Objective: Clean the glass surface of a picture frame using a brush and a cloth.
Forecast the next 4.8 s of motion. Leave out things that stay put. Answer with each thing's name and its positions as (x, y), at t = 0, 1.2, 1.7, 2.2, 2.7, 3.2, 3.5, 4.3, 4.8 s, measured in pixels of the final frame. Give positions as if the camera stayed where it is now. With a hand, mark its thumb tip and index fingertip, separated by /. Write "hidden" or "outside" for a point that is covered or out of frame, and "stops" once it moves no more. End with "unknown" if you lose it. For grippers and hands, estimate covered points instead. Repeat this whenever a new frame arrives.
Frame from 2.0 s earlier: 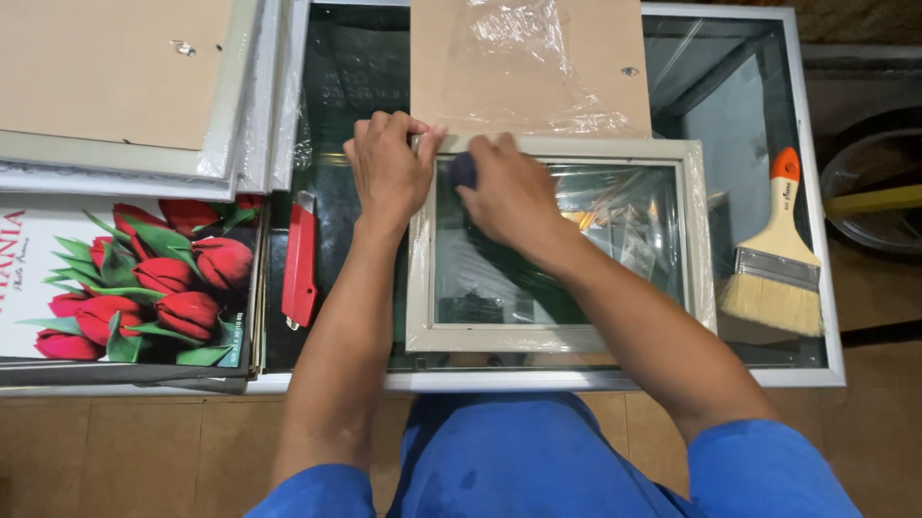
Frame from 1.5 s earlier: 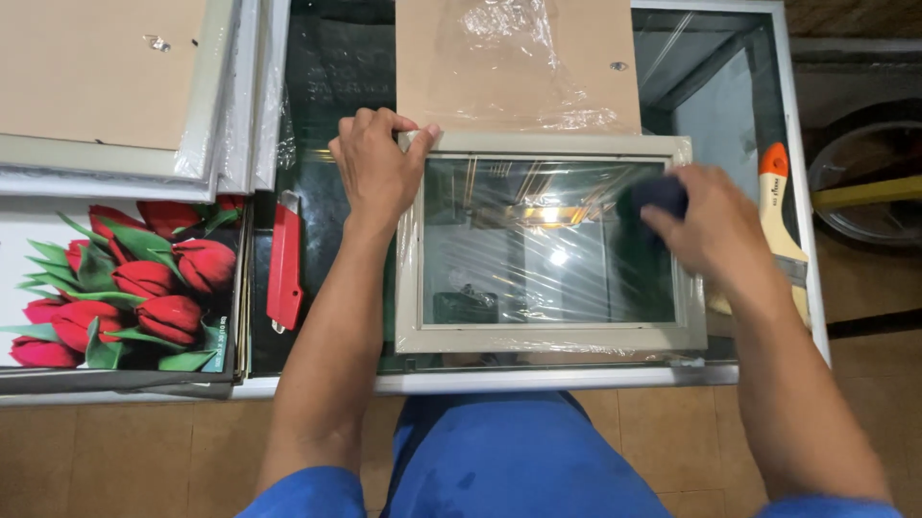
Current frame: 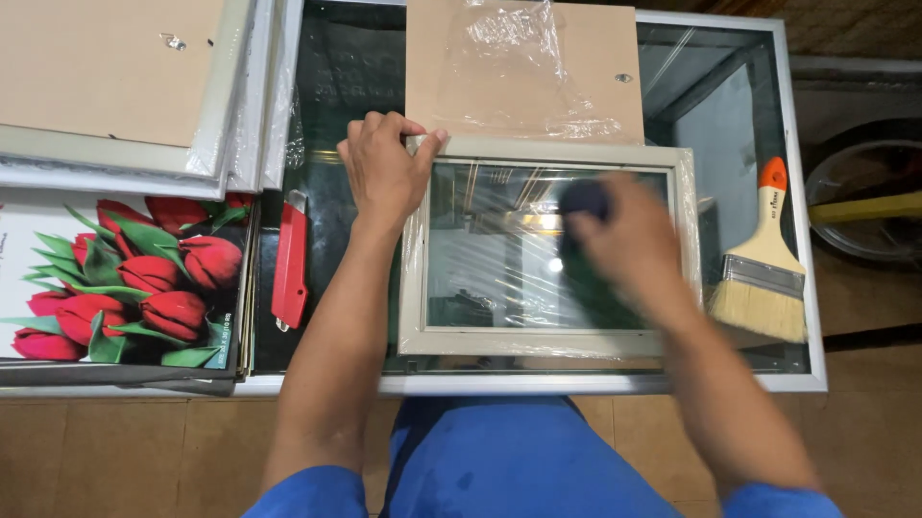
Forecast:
dark blue cloth: (583, 203) (467, 171) (668, 192) (541, 281) (650, 281) (443, 264) (658, 257) (596, 209) (647, 196)
right hand: (579, 221)/(595, 191) (470, 194)/(476, 156) (668, 208)/(667, 174) (510, 286)/(534, 284) (675, 309)/(643, 265) (474, 284)/(439, 255) (673, 287)/(666, 234) (583, 231)/(610, 212) (632, 215)/(653, 184)

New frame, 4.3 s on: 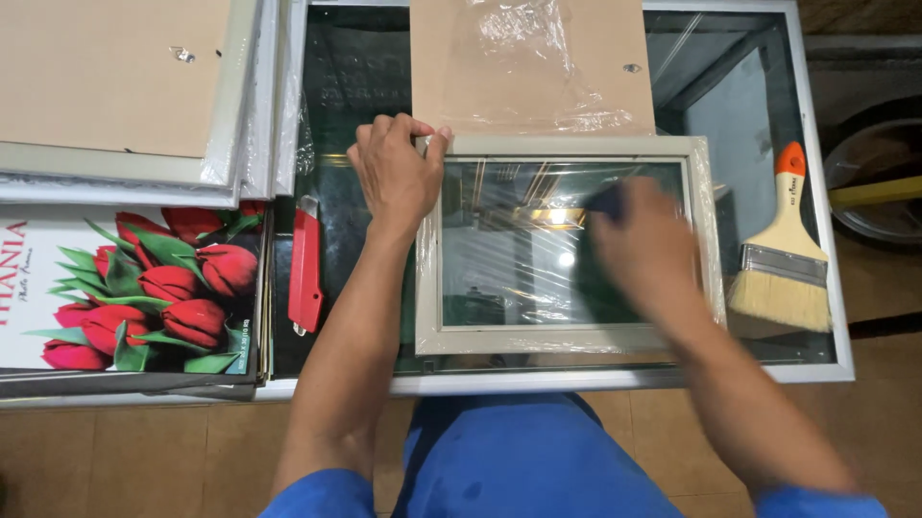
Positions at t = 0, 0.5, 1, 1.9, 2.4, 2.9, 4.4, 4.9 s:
dark blue cloth: (606, 204) (658, 189) (507, 186) (680, 180) (488, 184) (535, 192) (691, 294) (486, 275)
left hand: (444, 138)/(426, 141) (443, 136)/(424, 140) (444, 139)/(425, 140) (338, 139)/(339, 141) unknown
right hand: (593, 227)/(621, 206) (644, 208)/(664, 176) (514, 208)/(526, 177) (663, 193)/(692, 170) (496, 209)/(503, 167) (533, 217)/(547, 179) (724, 316)/(668, 271) (524, 293)/(487, 248)

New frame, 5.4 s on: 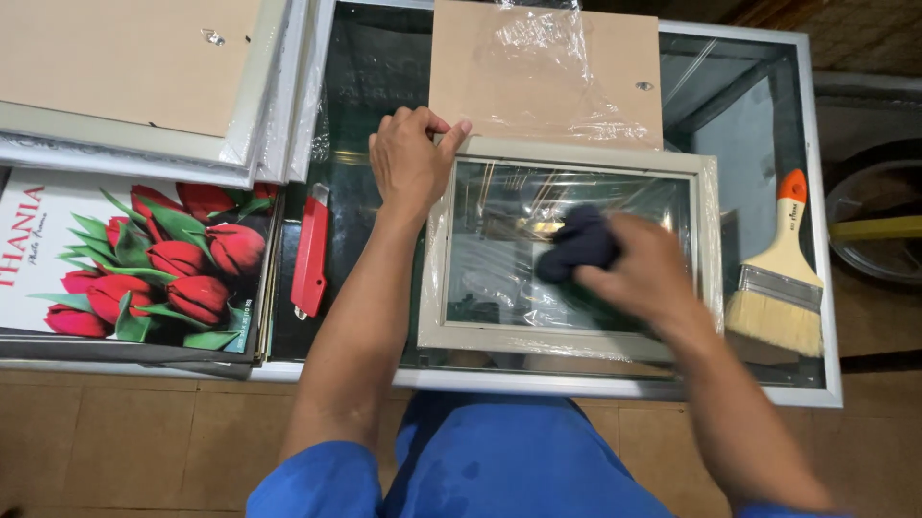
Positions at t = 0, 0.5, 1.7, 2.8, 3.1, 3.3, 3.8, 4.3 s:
dark blue cloth: (579, 245) (652, 237) (463, 175) (537, 286) (547, 280) (682, 268) (501, 222) (507, 196)
right hand: (580, 276)/(602, 245) (637, 261)/(652, 216) (477, 204)/(483, 160) (573, 310)/(530, 284) (573, 307)/(538, 267) (677, 296)/(677, 246) (516, 252)/(520, 205) (516, 217)/(531, 187)

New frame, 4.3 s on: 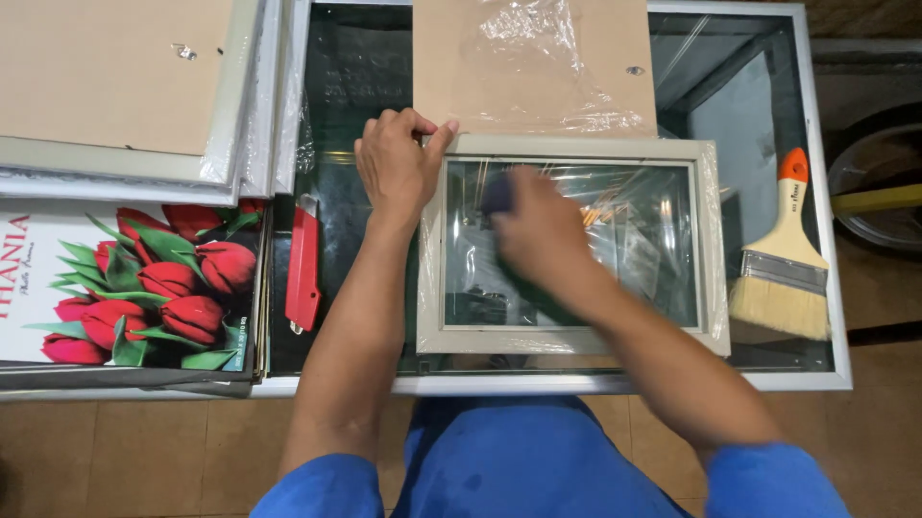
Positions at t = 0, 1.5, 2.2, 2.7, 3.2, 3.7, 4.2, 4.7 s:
dark blue cloth: (497, 196) (476, 200) (455, 184) (678, 197) (521, 188) (487, 186) (668, 186) (539, 179)
right hand: (508, 217)/(522, 186) (492, 220)/(492, 177) (475, 211)/(463, 170) (675, 220)/(682, 179) (532, 215)/(536, 173) (500, 211)/(510, 172) (656, 206)/(679, 174) (550, 202)/(556, 165)

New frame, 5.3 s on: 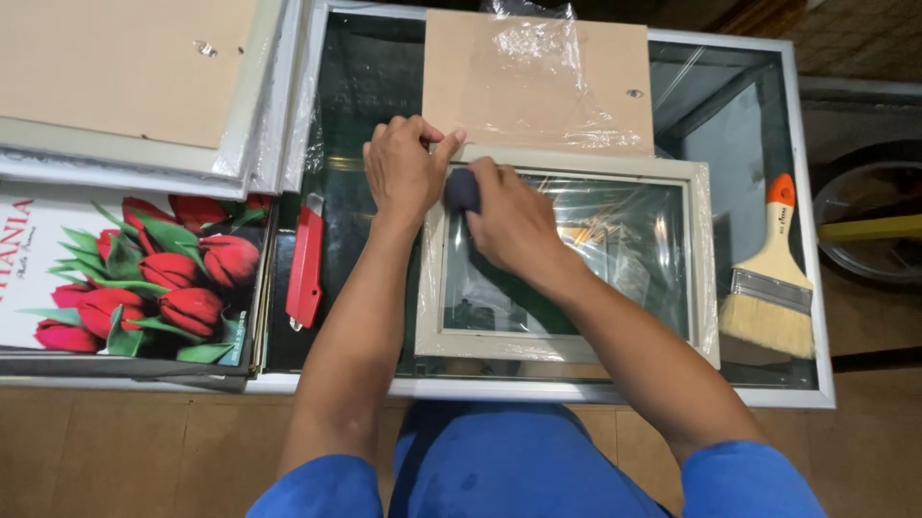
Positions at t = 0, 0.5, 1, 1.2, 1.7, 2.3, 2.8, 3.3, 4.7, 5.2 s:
dark blue cloth: (461, 190) (596, 198) (628, 199) (644, 195) (562, 191) (651, 300) (570, 262) (451, 221) (454, 195) (643, 205)
right hand: (483, 217)/(486, 175) (597, 220)/(611, 191) (624, 221)/(634, 184) (635, 222)/(655, 190) (569, 215)/(573, 179) (678, 332)/(642, 279) (585, 293)/(562, 240) (467, 250)/(465, 203) (476, 223)/(480, 185) (637, 226)/(654, 192)

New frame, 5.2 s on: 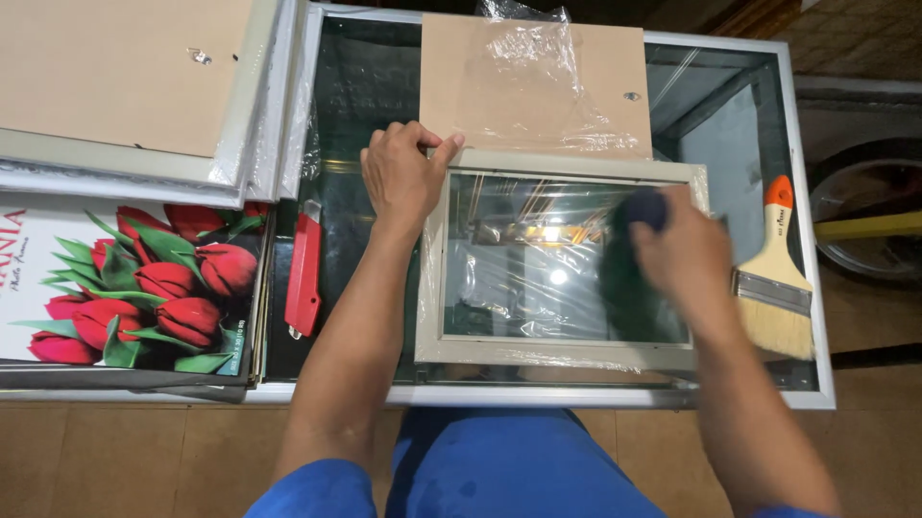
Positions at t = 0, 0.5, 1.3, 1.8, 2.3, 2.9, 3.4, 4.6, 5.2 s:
dark blue cloth: (641, 211) (464, 255) (460, 236) (576, 228) (654, 227) (546, 214) (468, 216) (668, 229) (626, 251)
right hand: (635, 232)/(652, 199) (481, 278)/(465, 241) (478, 270)/(472, 223) (579, 258)/(588, 220) (641, 248)/(656, 207) (550, 241)/(555, 196) (486, 239)/(487, 199) (655, 249)/(670, 209) (626, 282)/(631, 232)

